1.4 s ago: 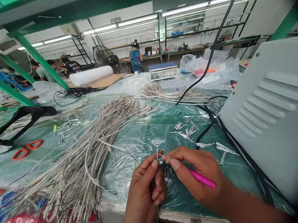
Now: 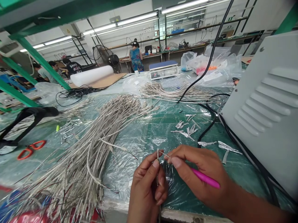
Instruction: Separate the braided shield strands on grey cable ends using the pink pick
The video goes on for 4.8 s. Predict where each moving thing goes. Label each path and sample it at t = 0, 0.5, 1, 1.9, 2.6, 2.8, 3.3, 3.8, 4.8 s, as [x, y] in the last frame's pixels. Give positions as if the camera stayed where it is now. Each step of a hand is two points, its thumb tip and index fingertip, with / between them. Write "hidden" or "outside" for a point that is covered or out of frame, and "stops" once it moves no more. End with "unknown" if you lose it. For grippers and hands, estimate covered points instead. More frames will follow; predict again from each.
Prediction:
pink pick: [193, 171] [198, 165] [194, 173] [197, 172] [196, 172] [197, 172] [195, 173] stops
left hand: [159, 159]/[162, 152] [158, 159]/[160, 163] [158, 159]/[160, 164] [156, 160]/[160, 164] [158, 160]/[162, 163] [160, 160]/[163, 162] [159, 160]/[163, 163] [159, 160]/[163, 164] [156, 159]/[160, 165]
right hand: [174, 160]/[169, 169] [178, 153]/[174, 164] [174, 162]/[174, 175] [176, 160]/[174, 173] [176, 160]/[173, 173] [177, 160]/[174, 173] [176, 161]/[176, 177] [176, 160]/[179, 177] [175, 163]/[175, 178]

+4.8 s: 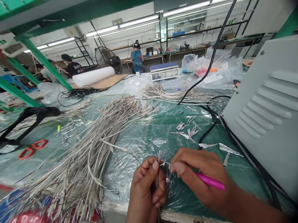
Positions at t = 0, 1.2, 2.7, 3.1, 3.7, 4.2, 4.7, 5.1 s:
pink pick: [196, 175] [193, 171] [192, 168] [203, 173] [195, 173] [195, 173] [195, 172] [191, 167]
grey braided cable: [159, 166] [160, 166] [161, 167] [160, 163] [160, 163] [160, 162] [164, 163] [168, 165]
left hand: [157, 160]/[161, 166] [158, 160]/[161, 168] [163, 163]/[169, 169] [163, 158]/[168, 166] [161, 158]/[166, 168] [162, 158]/[166, 169] [166, 159]/[170, 169] [171, 162]/[168, 172]
right hand: [176, 164]/[176, 180] [173, 159]/[171, 170] [173, 156]/[185, 173] [183, 158]/[180, 170] [176, 160]/[178, 175] [176, 161]/[179, 177] [175, 159]/[176, 172] [174, 158]/[174, 169]

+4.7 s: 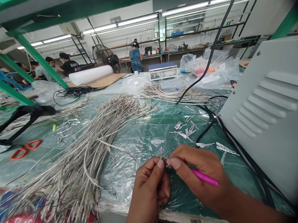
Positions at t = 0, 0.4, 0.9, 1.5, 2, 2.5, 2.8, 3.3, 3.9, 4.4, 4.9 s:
pink pick: [192, 171] [188, 166] [202, 164] [192, 169] [193, 168] [194, 158] [191, 172] [189, 172] [188, 169] [195, 168] [192, 172]
left hand: [163, 159]/[168, 169] [168, 161]/[165, 171] [160, 163]/[159, 173] [160, 161]/[158, 172] [161, 161]/[159, 172] [157, 162]/[160, 172] [156, 162]/[159, 173] stops
right hand: [172, 159]/[173, 171] [171, 158]/[171, 169] [181, 147]/[180, 160] [173, 158]/[174, 171] [173, 156]/[176, 170] [175, 146]/[180, 162] [173, 163]/[174, 176] [171, 164]/[172, 179] [170, 160]/[171, 172] [175, 154]/[176, 167] [174, 162]/[176, 178]

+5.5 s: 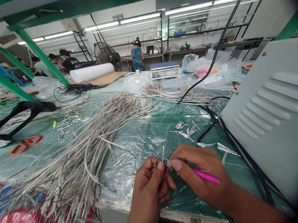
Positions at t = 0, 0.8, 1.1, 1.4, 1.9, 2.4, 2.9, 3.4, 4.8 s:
pink pick: [193, 170] [196, 173] [196, 172] [194, 170] [200, 158] [197, 171] [196, 172] [199, 173] [194, 173]
left hand: [163, 161]/[163, 172] [163, 164]/[169, 166] [163, 164]/[169, 166] [163, 163]/[168, 166] [163, 165]/[168, 168] [162, 164]/[167, 168] [166, 166]/[169, 169] [165, 165]/[169, 168] [168, 164]/[167, 167]
right hand: [173, 160]/[177, 179] [176, 160]/[183, 178] [175, 159]/[181, 176] [174, 158]/[182, 175] [182, 143]/[183, 157] [176, 159]/[178, 175] [175, 161]/[179, 177] [179, 159]/[182, 176] [176, 160]/[179, 176]

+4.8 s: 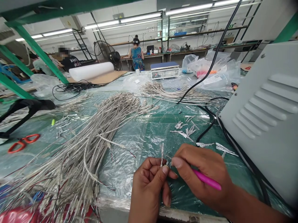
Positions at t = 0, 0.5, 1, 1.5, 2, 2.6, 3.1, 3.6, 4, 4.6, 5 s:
pink pick: [194, 172] [196, 173] [192, 169] [199, 150] [197, 165] [197, 173] [196, 175] [193, 183] [188, 162] [195, 132] [200, 169]
grey braided cable: [162, 164] [162, 164] [162, 164] [161, 163] [161, 163] [160, 163] [160, 163] [161, 163] [165, 164] [162, 173] [155, 164]
left hand: [168, 163]/[166, 165] [168, 163]/[166, 166] [168, 164]/[166, 166] [163, 163]/[171, 167] [162, 163]/[169, 166] [161, 163]/[168, 168] [161, 163]/[168, 168] [162, 163]/[167, 168] [164, 160]/[171, 168] [161, 170]/[165, 188] [156, 163]/[163, 163]
right hand: [176, 159]/[178, 174] [176, 158]/[178, 174] [175, 157]/[180, 173] [183, 138]/[184, 152] [177, 154]/[179, 169] [178, 162]/[178, 177] [177, 165]/[180, 181] [171, 166]/[178, 181] [172, 149]/[185, 166] [182, 130]/[189, 145] [181, 160]/[177, 169]

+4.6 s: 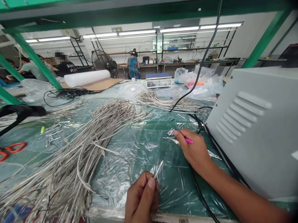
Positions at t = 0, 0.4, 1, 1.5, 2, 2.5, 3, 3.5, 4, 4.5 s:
pink pick: [183, 139] [185, 171] [179, 176] [180, 174] [185, 175] [182, 176] [183, 167] [183, 176] [182, 176] [185, 179]
grey braided cable: [155, 177] [148, 169] [150, 169] [152, 170] stops
left hand: [153, 174]/[157, 192] [149, 168]/[155, 168] [151, 169]/[157, 172] [153, 170]/[157, 171] [153, 170]/[158, 172] [154, 170]/[159, 173] [155, 171]/[159, 172] [154, 171]/[158, 175] stops
right hand: [172, 137]/[179, 150] [170, 163]/[167, 172] [163, 169]/[163, 180] [163, 165]/[164, 176] [169, 164]/[168, 178] [165, 171]/[165, 182] [168, 157]/[166, 169] [166, 169]/[166, 183] [165, 169]/[165, 182] [168, 171]/[168, 184]

